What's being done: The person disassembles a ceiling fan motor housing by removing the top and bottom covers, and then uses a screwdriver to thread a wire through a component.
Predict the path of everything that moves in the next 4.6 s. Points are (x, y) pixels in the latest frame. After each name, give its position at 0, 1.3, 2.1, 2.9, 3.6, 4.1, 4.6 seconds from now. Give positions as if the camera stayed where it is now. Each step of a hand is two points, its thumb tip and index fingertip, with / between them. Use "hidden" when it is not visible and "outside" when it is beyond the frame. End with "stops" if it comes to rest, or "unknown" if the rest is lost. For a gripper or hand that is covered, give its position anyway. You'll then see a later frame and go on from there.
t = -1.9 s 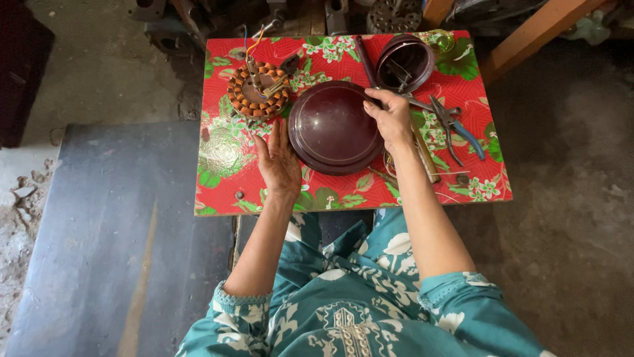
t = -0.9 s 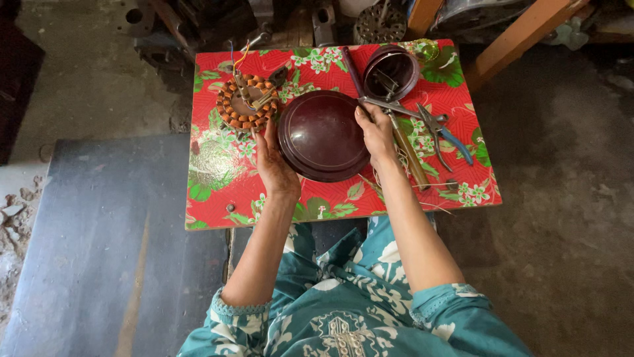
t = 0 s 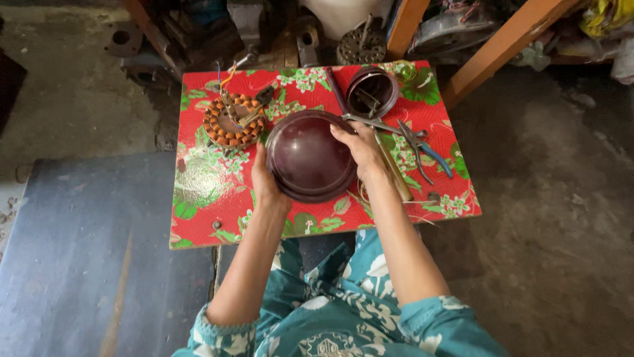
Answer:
maroon domed fan cover: (312, 156) (317, 161) hidden hidden (310, 197) (310, 197) hidden
white round motor cover with rim holes: hidden (317, 142) (312, 158) (312, 160) (315, 131) (309, 154) (307, 156)
left hand: (259, 142)/(282, 134) (264, 139)/(268, 130) (265, 151)/(267, 140) (257, 145)/(260, 134) (232, 106)/(225, 94) (230, 139)/(230, 128) (236, 129)/(259, 123)
right hand: (333, 126)/(335, 118) (375, 115)/(354, 125) (358, 126)/(340, 125) (360, 124)/(346, 119) (388, 86)/(360, 87) (387, 117)/(350, 109) (388, 129)/(353, 114)

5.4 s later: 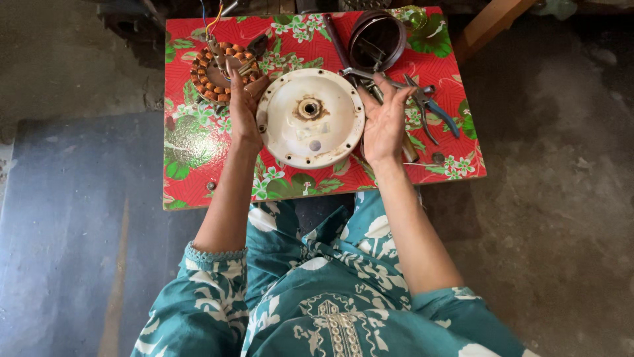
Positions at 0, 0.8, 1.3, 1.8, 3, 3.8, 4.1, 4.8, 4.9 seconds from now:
left hand: (232, 77)/(265, 79) (232, 101)/(228, 92) (233, 90)/(229, 78) (237, 88)/(258, 83) (261, 113)/(258, 98) (263, 111)/(256, 96) (261, 108)/(255, 95) (263, 108)/(246, 93) (262, 108)/(246, 94)
right hand: (412, 95)/(374, 73) (392, 63)/(353, 55) (390, 73)/(353, 63) (375, 86)/(355, 78) (375, 82)/(354, 81) (359, 92)/(359, 86) (352, 93)/(359, 87) (376, 77)/(373, 75) (406, 79)/(403, 79)

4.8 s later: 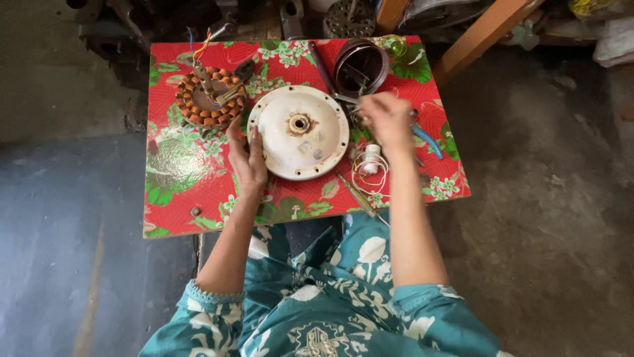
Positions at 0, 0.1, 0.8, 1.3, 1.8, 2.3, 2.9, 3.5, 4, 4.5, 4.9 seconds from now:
right hand: (366, 102)/(363, 100) (394, 104)/(391, 103) (368, 123)/(368, 114) (367, 130)/(359, 122) (348, 131)/(345, 124) (342, 146)/(339, 139) (342, 148)/(341, 136) (333, 145)/(348, 143) (342, 145)/(349, 144) stops

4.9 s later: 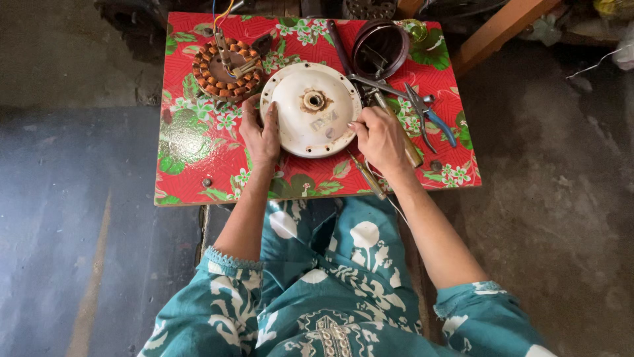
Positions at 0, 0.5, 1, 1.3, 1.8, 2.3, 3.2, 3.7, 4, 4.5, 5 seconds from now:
left hand: (272, 105)/(262, 97) (266, 104)/(261, 95) (269, 104)/(262, 96) (268, 104)/(261, 95) (268, 102)/(260, 93) (267, 101)/(260, 93) (268, 101)/(260, 92) (303, 116)/(252, 90) (320, 138)/(263, 84) (328, 149)/(293, 92) (328, 148)/(296, 92)
right hand: (353, 125)/(360, 124) (359, 125)/(360, 123) (352, 122)/(361, 123) (355, 124)/(358, 120) (361, 123)/(356, 120) (348, 124)/(361, 121) (356, 121)/(359, 119) (353, 122)/(361, 119) (346, 128)/(352, 125) (342, 131)/(348, 127) (336, 138)/(346, 123)

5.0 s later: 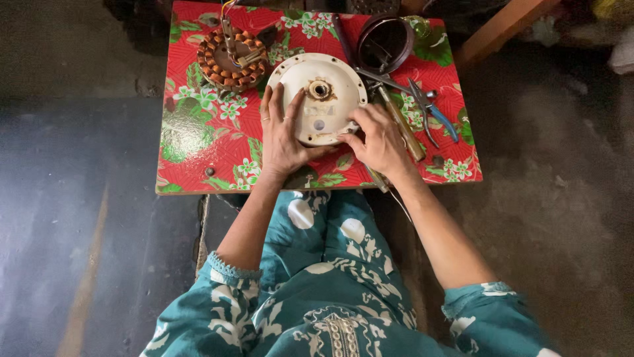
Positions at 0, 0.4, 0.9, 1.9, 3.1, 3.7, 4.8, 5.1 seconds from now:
left hand: (332, 148)/(302, 89) (332, 146)/(302, 90) (332, 148)/(303, 90) (297, 113)/(260, 107) (268, 108)/(259, 102) stops
right hand: (341, 137)/(351, 122) (338, 138)/(359, 134) (345, 135)/(352, 132) (398, 96)/(394, 91) (377, 110)/(379, 103) (349, 131)/(350, 124) (342, 137)/(345, 135) (341, 143)/(348, 131)

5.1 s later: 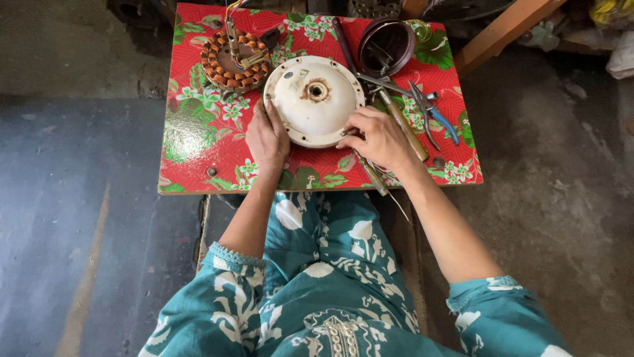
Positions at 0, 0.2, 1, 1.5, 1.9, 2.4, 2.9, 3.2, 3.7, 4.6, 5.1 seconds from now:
white round motor cover with rim holes: (314, 101) (314, 101) (315, 100) (314, 99) (319, 99) (317, 92) stops
left hand: (269, 103)/(262, 100) (269, 103)/(263, 98) (269, 103)/(263, 98) (269, 103)/(265, 99) (319, 124)/(262, 83) (326, 140)/(279, 76) (327, 139)/(283, 75) stops
right hand: (342, 140)/(350, 129) (349, 133)/(347, 127) (343, 137)/(347, 132) (346, 132)/(350, 126) (349, 129)/(353, 121) (349, 119)/(355, 111) (352, 123)/(351, 116) (349, 125)/(348, 117) (349, 123)/(354, 117) (350, 120)/(351, 116) (355, 120)/(351, 115)

